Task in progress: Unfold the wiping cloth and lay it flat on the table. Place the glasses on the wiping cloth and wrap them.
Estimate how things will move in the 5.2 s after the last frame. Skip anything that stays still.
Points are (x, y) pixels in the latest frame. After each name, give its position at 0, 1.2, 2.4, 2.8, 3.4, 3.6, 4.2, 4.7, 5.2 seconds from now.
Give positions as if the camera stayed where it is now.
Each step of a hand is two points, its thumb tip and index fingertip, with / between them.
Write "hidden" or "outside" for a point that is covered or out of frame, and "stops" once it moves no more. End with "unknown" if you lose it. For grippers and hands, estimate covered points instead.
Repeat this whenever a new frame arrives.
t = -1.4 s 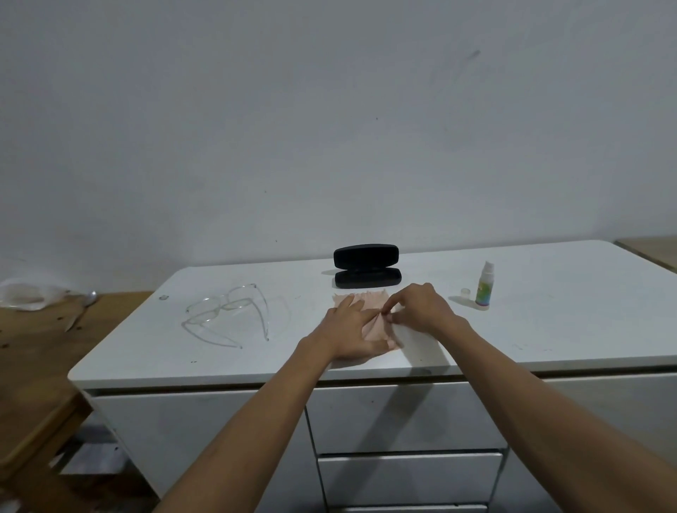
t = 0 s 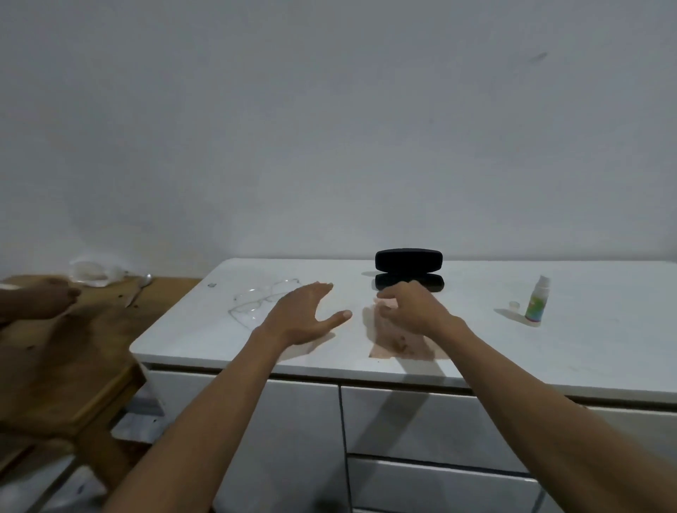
clear-framed glasses: (262, 299) (340, 263) (410, 313) stops
left hand: (347, 312)/(331, 283) (312, 269)/(312, 268) (354, 296)/(371, 291) (383, 295)/(378, 300) (373, 296)/(380, 295) (372, 298)/(384, 294) (371, 301)/(383, 300) (368, 339)/(370, 331) (381, 349)/(383, 349)
right hand: (379, 308)/(381, 302) (382, 259)/(374, 258) (467, 285)/(451, 275) (434, 296)/(432, 296) (446, 298)/(434, 297) (453, 303)/(431, 301) (458, 303)/(439, 302) (469, 326)/(459, 330) (439, 352)/(436, 348)

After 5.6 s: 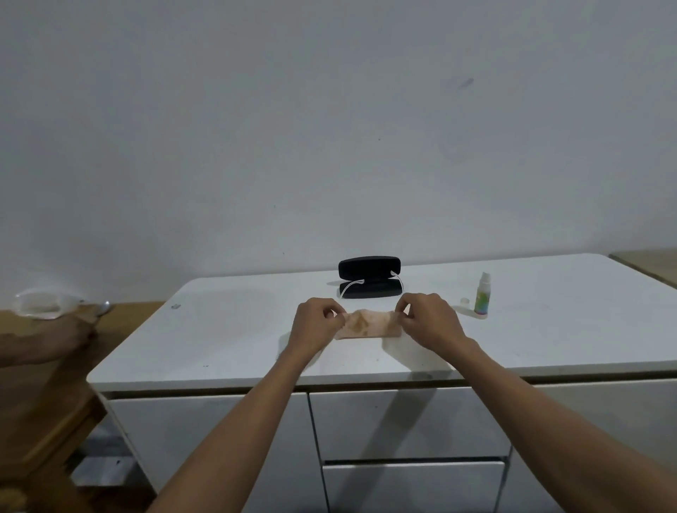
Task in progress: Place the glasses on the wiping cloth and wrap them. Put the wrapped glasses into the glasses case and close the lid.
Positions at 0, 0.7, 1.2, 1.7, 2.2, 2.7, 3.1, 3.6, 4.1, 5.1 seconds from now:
peach wiping cloth: (369, 325) (369, 325) (370, 324) (370, 324) (370, 324) (369, 326) (366, 325) (367, 324) (369, 283) (365, 286)
clear-framed glasses: (370, 309) (370, 309) (370, 307) (371, 307) (367, 311) (367, 315) (367, 316) (369, 314) (370, 272) (365, 277)
left hand: (343, 318)/(346, 321) (341, 310)/(333, 307) (343, 311)/(342, 311) (341, 311)/(351, 298) (339, 318)/(347, 302) (366, 326)/(360, 307) (357, 331)/(360, 309) (355, 333)/(360, 310) (356, 289)/(361, 268) (350, 286)/(355, 274)
right hand: (403, 313)/(398, 315) (395, 303)/(393, 304) (399, 295)/(412, 288) (402, 290)/(406, 284) (383, 301)/(373, 298) (374, 321)/(376, 304) (380, 331)/(377, 310) (383, 325)/(375, 306) (381, 284)/(375, 266) (388, 283)/(374, 275)

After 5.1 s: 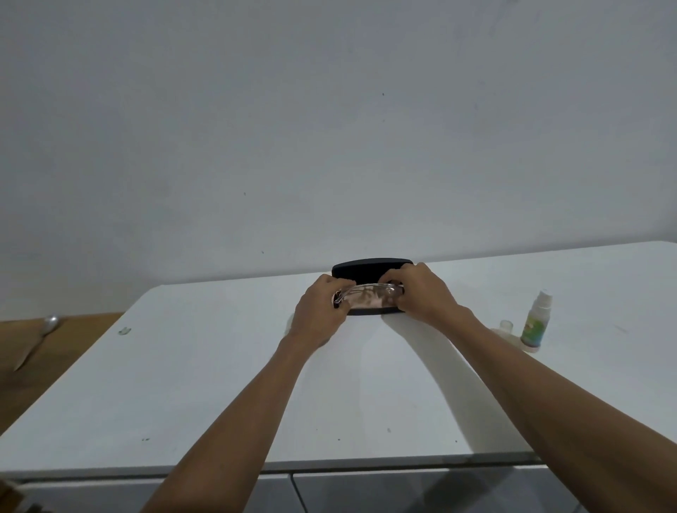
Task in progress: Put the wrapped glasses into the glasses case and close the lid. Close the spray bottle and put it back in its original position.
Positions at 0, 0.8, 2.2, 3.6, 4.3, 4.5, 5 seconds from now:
black glasses case: (372, 281) (372, 281) (370, 295) (355, 268) (362, 271) stops
small clear bottle cap: (506, 327) (506, 327) (506, 327) (506, 327) (509, 327) (509, 327) (542, 285)
left hand: (348, 301)/(355, 283) (347, 306)/(346, 310) (341, 290)/(342, 285) (339, 281)/(334, 265) (510, 338)/(516, 308) (502, 338)/(521, 338) (546, 293)/(548, 282)
right hand: (398, 295)/(379, 283) (400, 300)/(404, 304) (393, 298)/(395, 289) (378, 272)/(375, 257) (528, 293)/(556, 266) (527, 328)/(549, 303) (526, 322)/(532, 314)

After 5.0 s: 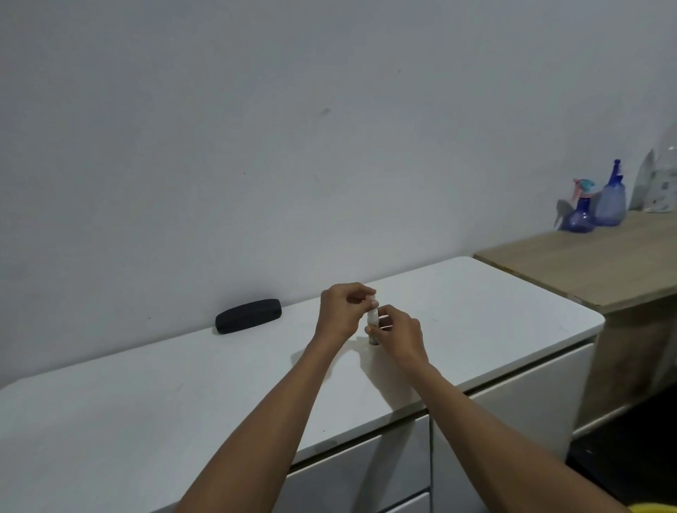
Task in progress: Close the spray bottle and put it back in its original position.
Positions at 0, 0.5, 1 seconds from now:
small spray bottle: (373, 323) (373, 323) (322, 300)
small clear bottle cap: (371, 298) (371, 303) (320, 281)
left hand: (373, 303)/(373, 296) (374, 316)/(369, 300) (264, 342)/(236, 339)
right hand: (368, 328)/(372, 321) (368, 325)/(369, 323) (318, 304)/(320, 299)

